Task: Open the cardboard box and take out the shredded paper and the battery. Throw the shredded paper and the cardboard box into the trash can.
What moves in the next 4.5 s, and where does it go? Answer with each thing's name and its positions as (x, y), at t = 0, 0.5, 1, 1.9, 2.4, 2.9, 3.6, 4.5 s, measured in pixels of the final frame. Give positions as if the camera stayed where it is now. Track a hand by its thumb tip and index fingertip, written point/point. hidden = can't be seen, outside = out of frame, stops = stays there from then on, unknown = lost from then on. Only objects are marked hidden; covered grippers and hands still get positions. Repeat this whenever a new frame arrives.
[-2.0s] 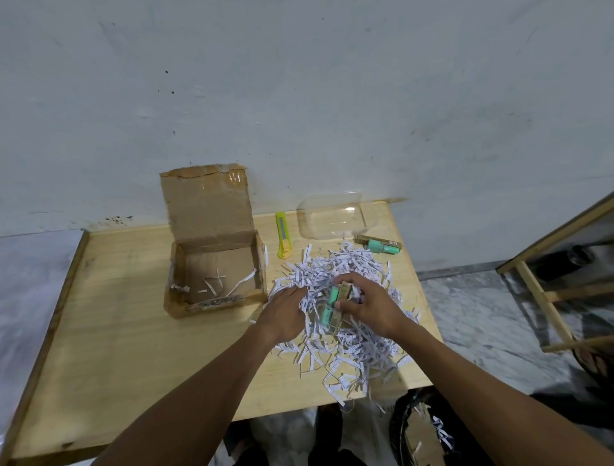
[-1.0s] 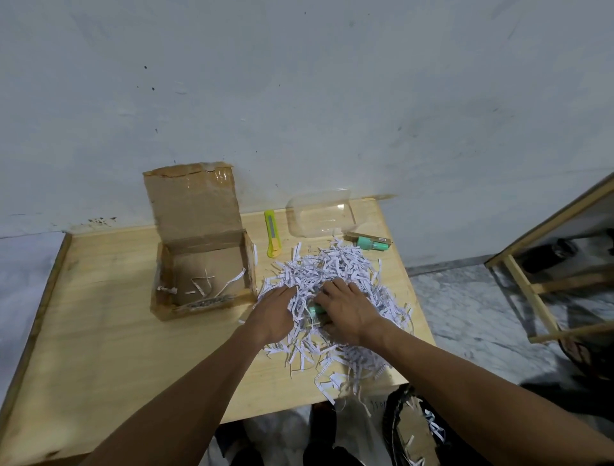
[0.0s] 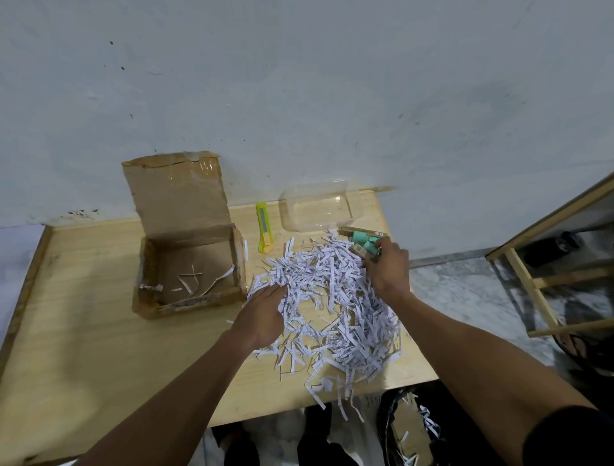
green battery pack with brown card: (367, 250) (352, 253) stops
pile of white shredded paper: (331, 307) (328, 310) (315, 314) (299, 316) (297, 313) (304, 297) (360, 267) (496, 460)
left hand: (275, 307)/(284, 281) (287, 299)/(280, 279) (310, 281)/(304, 259) (305, 362)/(278, 295) (281, 283)/(271, 262) (284, 270)/(290, 258) (345, 240)/(360, 228) (514, 442)/(527, 436)
right hand: (370, 259)/(377, 246) (384, 289)/(389, 273) (327, 292)/(336, 270) (311, 282)/(307, 260) (310, 278)/(310, 254) (309, 271)/(293, 261) (375, 247)/(354, 226) (526, 456)/(516, 433)

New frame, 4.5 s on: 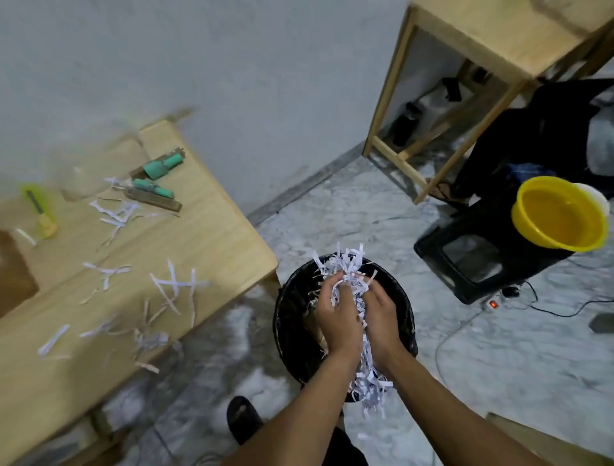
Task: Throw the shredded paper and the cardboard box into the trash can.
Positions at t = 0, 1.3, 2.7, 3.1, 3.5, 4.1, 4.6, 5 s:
pile of white shredded paper: (355, 307) (326, 327) stops
small bunch of white paper strips: (134, 293) (134, 293) (134, 293) (134, 293) (110, 290) (80, 304) (81, 305) (86, 315)
left hand: (345, 283)/(350, 272) (69, 389)/(76, 357) (11, 348)/(4, 327) stops
right hand: (359, 289)/(346, 275) (170, 356)/(172, 296) (81, 215)/(86, 187) (96, 215)/(108, 198) (73, 257)/(63, 251) (26, 253)/(5, 226) (71, 295)/(62, 297) (48, 282)/(48, 257)

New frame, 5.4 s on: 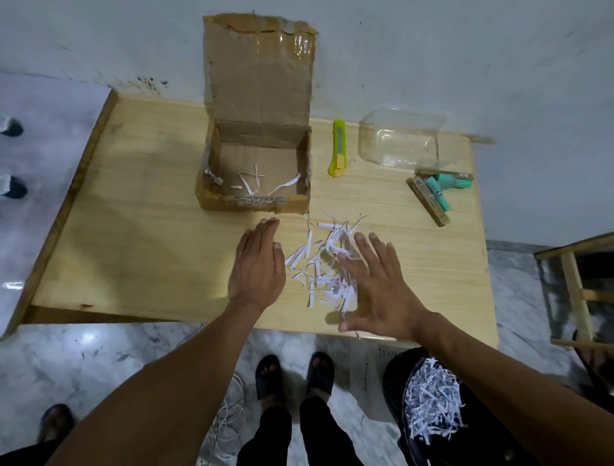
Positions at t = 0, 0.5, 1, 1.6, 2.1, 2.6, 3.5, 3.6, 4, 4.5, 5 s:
small bunch of white paper strips: (329, 264) (303, 250) (307, 249) (293, 250) (328, 254) (490, 355) hidden hidden hidden hidden hidden
left hand: (272, 245)/(274, 223) (263, 243)/(267, 221) (259, 240)/(264, 221) (250, 240)/(251, 215) (257, 241)/(260, 221) (372, 297)/(380, 275) (431, 308)/(442, 289) (429, 303)/(442, 288) (435, 294)/(433, 281) (431, 303)/(436, 285) (435, 313)/(436, 285)
right hand: (336, 321)/(342, 248) (293, 278)/(288, 238) (303, 254)/(307, 250) (295, 255)/(285, 243) (340, 266)/(334, 249) (484, 356)/(486, 355) (485, 411)/(487, 403) (483, 389)/(485, 380) (427, 347)/(434, 329) (474, 403)/(472, 406) (469, 418)/(478, 402)

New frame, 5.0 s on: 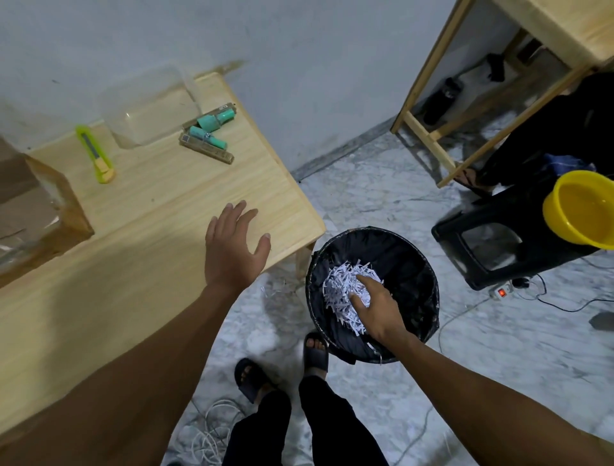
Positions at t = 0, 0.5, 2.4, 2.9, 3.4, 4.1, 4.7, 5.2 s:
brown cardboard box: (36, 213) (36, 213) (61, 222) (71, 223) (184, 222) (379, 275) (361, 292) (347, 296)
left hand: (264, 237)/(253, 214) (169, 260)/(161, 229) outside outside (100, 295)/(40, 251) (365, 306)/(353, 254) (358, 299)/(343, 273) (282, 283)/(274, 250)
right hand: (352, 293)/(359, 276) (252, 260)/(257, 237) (56, 222)/(23, 202) (38, 225)/(38, 173) (167, 263)/(185, 207) (421, 304)/(442, 279) (398, 304)/(404, 293) (327, 275)/(341, 248)

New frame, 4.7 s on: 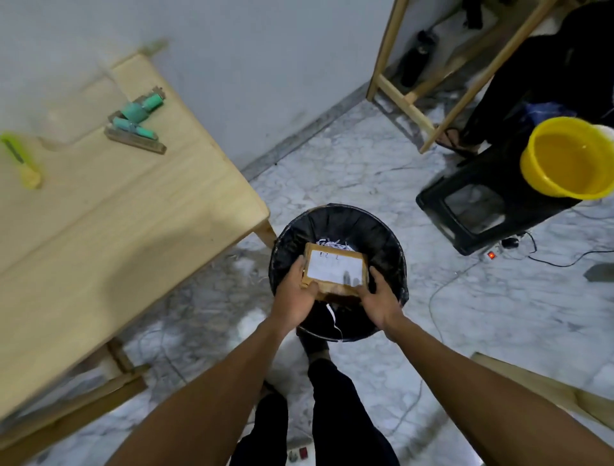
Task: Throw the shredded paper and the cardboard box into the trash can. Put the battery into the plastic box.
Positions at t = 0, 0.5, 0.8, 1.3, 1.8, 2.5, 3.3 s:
green battery pack with brown card: (135, 135) (135, 135) (135, 135) (135, 135) (131, 134) (115, 179) (79, 116)
green battery pack with brown card: (140, 108) (140, 108) (140, 108) (140, 108) (133, 112) (110, 162) (75, 106)
brown cardboard box: (335, 271) (321, 276) (321, 276) (321, 276) (321, 276) (321, 276) hidden
left hand: (315, 280)/(300, 255) (208, 276)/(199, 241) (49, 281)/(36, 245) (0, 240)/outside (26, 221)/outside (31, 223)/outside (32, 225)/outside
right hand: (359, 281)/(368, 269) (263, 261)/(280, 231) (138, 253)/(158, 215) (83, 203)/(91, 169) (115, 152)/(135, 92) (99, 182)/(101, 155) (72, 124)/(60, 98)

